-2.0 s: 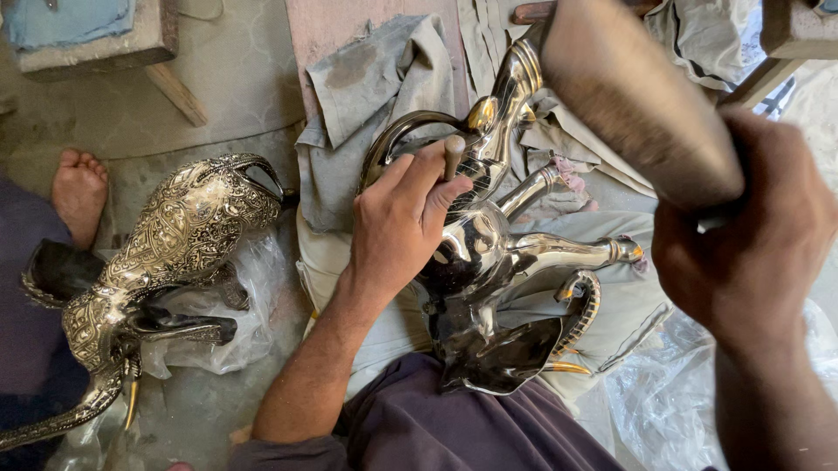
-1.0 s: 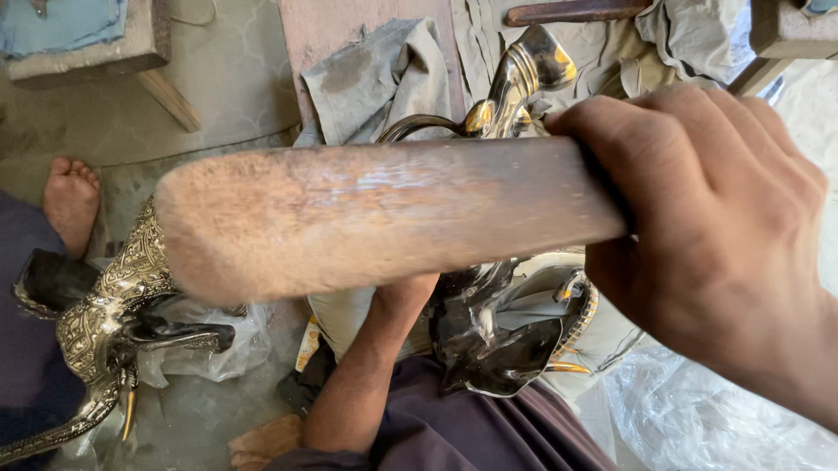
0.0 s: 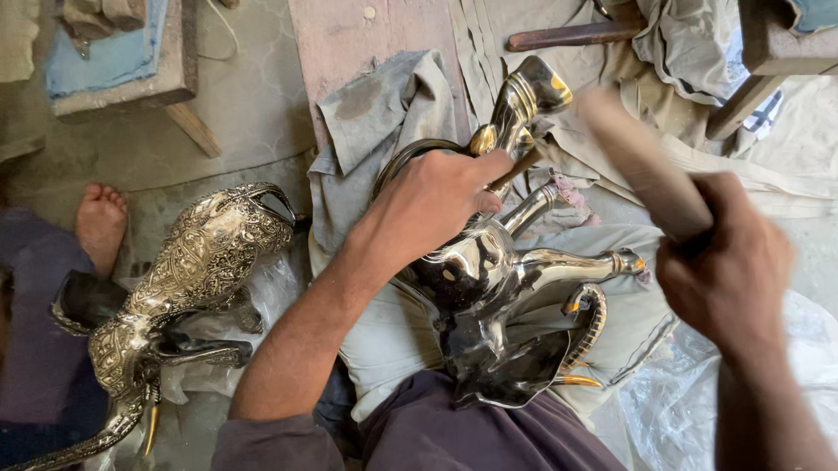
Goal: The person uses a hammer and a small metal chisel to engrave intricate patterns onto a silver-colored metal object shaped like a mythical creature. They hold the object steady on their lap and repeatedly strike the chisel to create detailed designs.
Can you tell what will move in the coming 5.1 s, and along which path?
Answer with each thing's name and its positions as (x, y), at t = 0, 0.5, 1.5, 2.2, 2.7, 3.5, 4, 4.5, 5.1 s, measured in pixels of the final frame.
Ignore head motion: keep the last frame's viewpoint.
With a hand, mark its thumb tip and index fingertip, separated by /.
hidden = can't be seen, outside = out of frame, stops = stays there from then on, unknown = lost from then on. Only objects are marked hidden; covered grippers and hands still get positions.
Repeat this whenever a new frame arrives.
wooden mallet stick: (661, 190) (610, 286) (637, 183) (612, 206) (606, 194) (647, 246) (638, 296) (718, 172) (623, 209)
small metal chisel: (516, 170) (538, 210) (468, 182) (429, 230) (441, 234) (549, 197) (531, 159) (506, 175) (446, 239)
smooth silver elephant statue: (471, 268) (476, 279) (478, 270) (481, 270) (487, 270) (490, 275) (489, 267) (496, 263) (494, 276)
left hand: (503, 204)/(493, 175) (508, 218)/(518, 215) (486, 202)/(469, 177) (457, 211)/(439, 201) (465, 216)/(449, 205) (513, 201)/(528, 195) (528, 188)/(523, 163) (511, 200)/(502, 167) (471, 214)/(462, 208)
right hand: (672, 233)/(688, 194) (592, 324)/(620, 293) (661, 182)/(662, 171) (665, 208)/(652, 166) (660, 183)/(653, 174) (636, 285)/(660, 246) (613, 335)/(641, 308) (674, 222)/(718, 189) (690, 230)/(686, 175)

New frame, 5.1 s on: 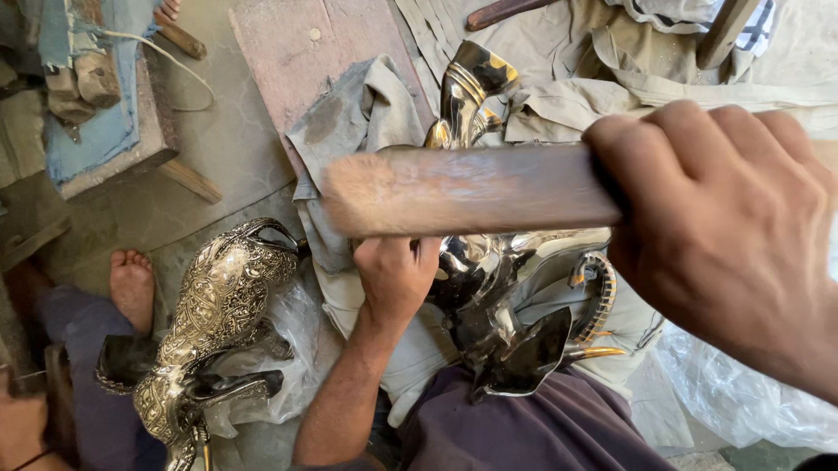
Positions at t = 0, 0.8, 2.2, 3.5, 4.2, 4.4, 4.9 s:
wooden mallet stick: (563, 187) (640, 190) (524, 155) (596, 8) (616, 174) (619, 166) (616, 116)
small metal chisel: (415, 245) (491, 175) (357, 280) (358, 283) (373, 175) (414, 167) (456, 156)
smooth silver elephant statue: (471, 272) (469, 264) (439, 267) (439, 267) (444, 268) (444, 271) (446, 256)
left hand: (435, 215)/(424, 211) (483, 196)/(480, 176) (375, 280)/(364, 270) (379, 284)/(369, 275) (405, 193)/(388, 171) (436, 194)/(414, 160) (440, 188)/(446, 157)
right hand: (639, 194)/(616, 140) (658, 220)/(656, 176) (528, 183)/(535, 138) (573, 74)/outside (620, 234)/(634, 162) (633, 186)/(619, 126) (624, 153)/(631, 98)

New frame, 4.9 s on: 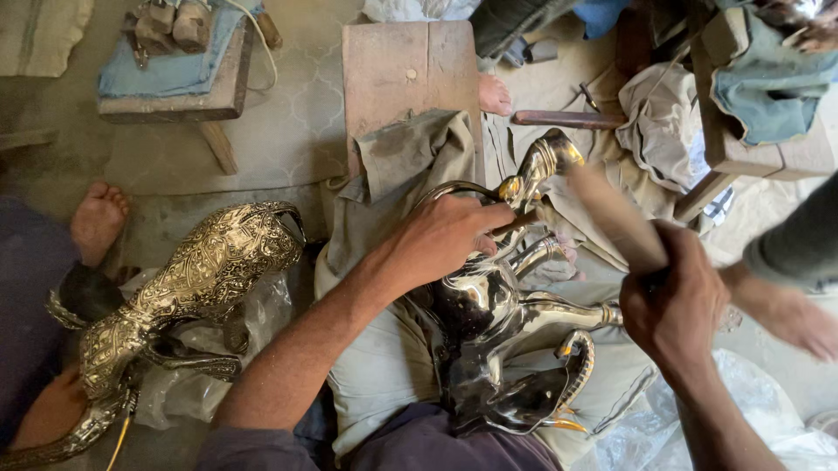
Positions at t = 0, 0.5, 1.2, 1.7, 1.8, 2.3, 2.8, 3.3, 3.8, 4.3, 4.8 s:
wooden mallet stick: (639, 242) (589, 175) (550, 198) (594, 194) (565, 175) (634, 242) (638, 236) (697, 234) (666, 214) (627, 188) (550, 183)
small metal chisel: (516, 224) (455, 207) (424, 251) (440, 229) (444, 216) (511, 217) (519, 205) (493, 205) (504, 204) (468, 200) (435, 221)
smooth silver elephant statue: (477, 301) (467, 299) (472, 299) (468, 301) (469, 302) (469, 300) (469, 300) (478, 302) (478, 304) (461, 303) (460, 301)
left hand: (492, 243)/(507, 221) (468, 235)/(454, 207) (448, 241)/(432, 235) (463, 234)/(447, 235) (465, 235)/(449, 231) (500, 237)/(500, 213) (500, 235)/(506, 203) (492, 234)/(484, 204) (502, 235)/(492, 204) (480, 226)/(464, 199) (455, 229)/(444, 229)
right hand: (637, 270)/(654, 234) (628, 205)/(611, 170) (564, 173)/(540, 132) (565, 170)/(542, 141) (594, 173)/(580, 129) (653, 261)/(653, 221) (624, 277)/(638, 238) (688, 280)/(711, 249) (769, 286)/(817, 268) (644, 188)/(637, 140) (590, 181)/(545, 143)

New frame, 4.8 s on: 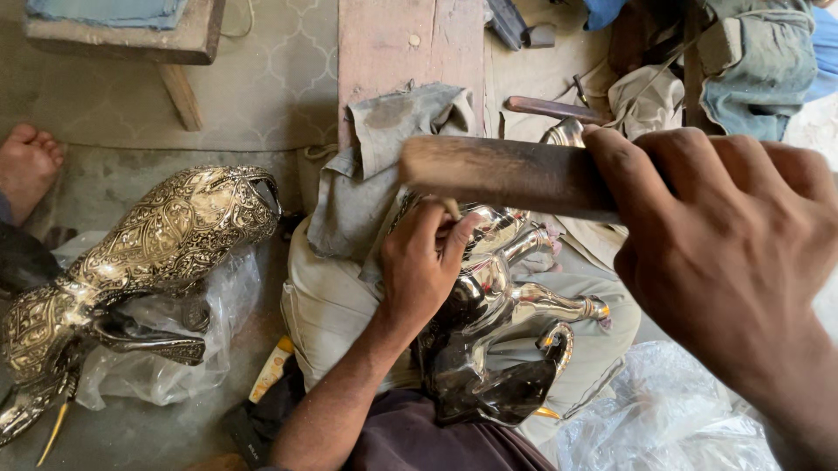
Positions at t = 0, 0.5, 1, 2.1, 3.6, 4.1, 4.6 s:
wooden mallet stick: (602, 183) (607, 189) (639, 170) (667, 245) (645, 165) (707, 200) (696, 182)
small metal chisel: (452, 209) (438, 236) (461, 201) (503, 190) (473, 194) (487, 189) (494, 187)
left hand: (474, 220)/(459, 218) (466, 228)/(449, 221) (482, 218)/(462, 213) (519, 211)/(519, 171) (495, 205)/(475, 199) (503, 212)/(482, 200) (508, 216)/(488, 208)
right hand: (645, 185)/(607, 141) (607, 169)/(587, 127) (655, 163)/(643, 125) (671, 245)/(661, 213) (639, 158)/(625, 121) (688, 187)/(683, 177) (688, 177)/(680, 141)

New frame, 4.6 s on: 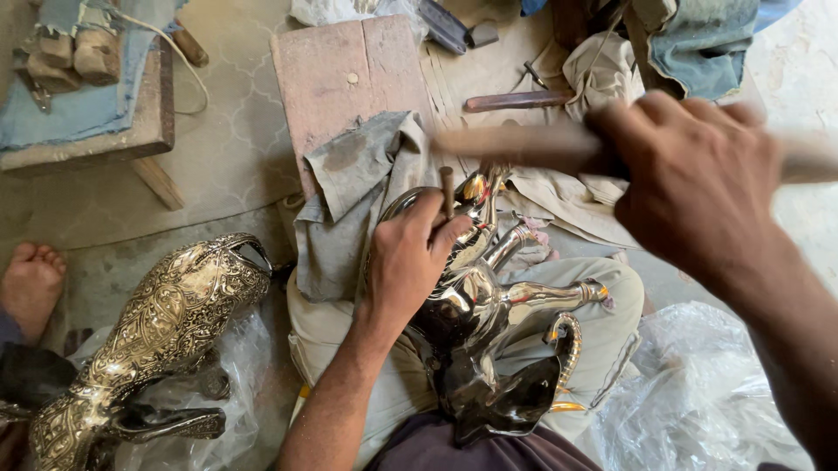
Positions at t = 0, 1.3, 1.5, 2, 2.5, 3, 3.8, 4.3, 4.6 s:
wooden mallet stick: (635, 153) (646, 273) (646, 279) (631, 211) (641, 241) (632, 246) (632, 207) (643, 347) (651, 339)
small metal chisel: (448, 194) (527, 201) (538, 210) (530, 195) (537, 204) (545, 205) (496, 201) (296, 325) (348, 233)
smooth silver elephant statue: (463, 307) (470, 302) (473, 306) (474, 301) (474, 302) (472, 299) (480, 297) (461, 304) (456, 300)
left hand: (468, 220)/(447, 215) (510, 228)/(522, 194) (500, 224)/(525, 208) (508, 222)/(510, 200) (517, 235)/(519, 204) (516, 219)/(527, 208) (505, 221)/(495, 197) (325, 322)/(310, 317) (374, 251)/(361, 241)
right hand: (627, 149)/(608, 114) (612, 320)/(636, 290) (608, 322)/(633, 296) (626, 261)/(636, 220) (632, 289)/(652, 249) (624, 293)/(637, 252) (664, 237)/(667, 202) (613, 340)/(618, 342) (623, 336)/(626, 339)

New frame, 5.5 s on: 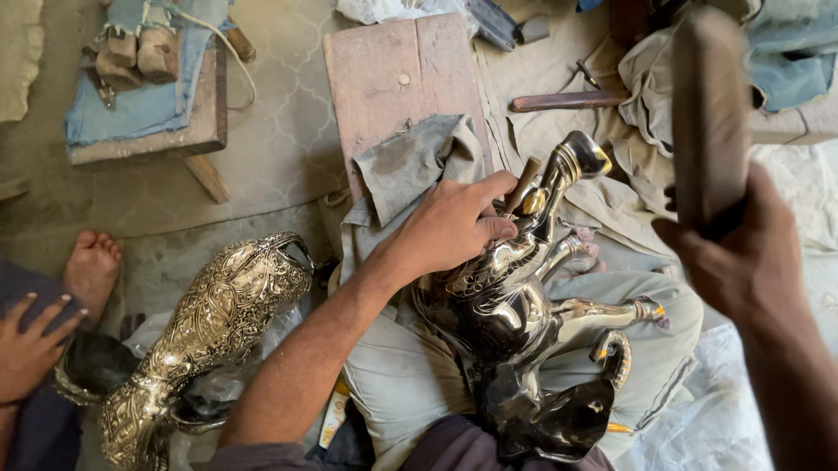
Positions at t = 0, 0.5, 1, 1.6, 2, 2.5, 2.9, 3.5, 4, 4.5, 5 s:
wooden mallet stick: (710, 150) (651, 161) (665, 205) (704, 300) (716, 250) (482, 199) (471, 177) (619, 126) (718, 247) (743, 309) (718, 184)
small metal chisel: (521, 186) (509, 182) (524, 203) (536, 255) (416, 213) (437, 208) (454, 203) (480, 196) (555, 231) (558, 242) (433, 215)
smooth silver elephant statue: (503, 317) (509, 308) (507, 312) (505, 317) (498, 308) (507, 311) (501, 310) (504, 310) (511, 310) (519, 310) (501, 303)
left hand: (518, 230)/(514, 192) (517, 224)/(497, 197) (518, 238)/(511, 204) (492, 256)/(527, 242) (453, 226)/(436, 219) (456, 251)/(436, 244) (461, 248)/(452, 247) (494, 229)/(478, 211) (513, 235)/(543, 225) (508, 240)/(544, 234) (466, 227)/(453, 228)
right hand: (659, 224)/(701, 182) (660, 216)/(663, 154) (684, 233)/(686, 184) (660, 309)/(695, 286) (674, 295)/(716, 278) (550, 171)/(502, 118) (462, 158)/(430, 131) (680, 129)/(618, 88) (677, 284)/(717, 261) (673, 302)/(700, 295) (692, 236)/(739, 200)

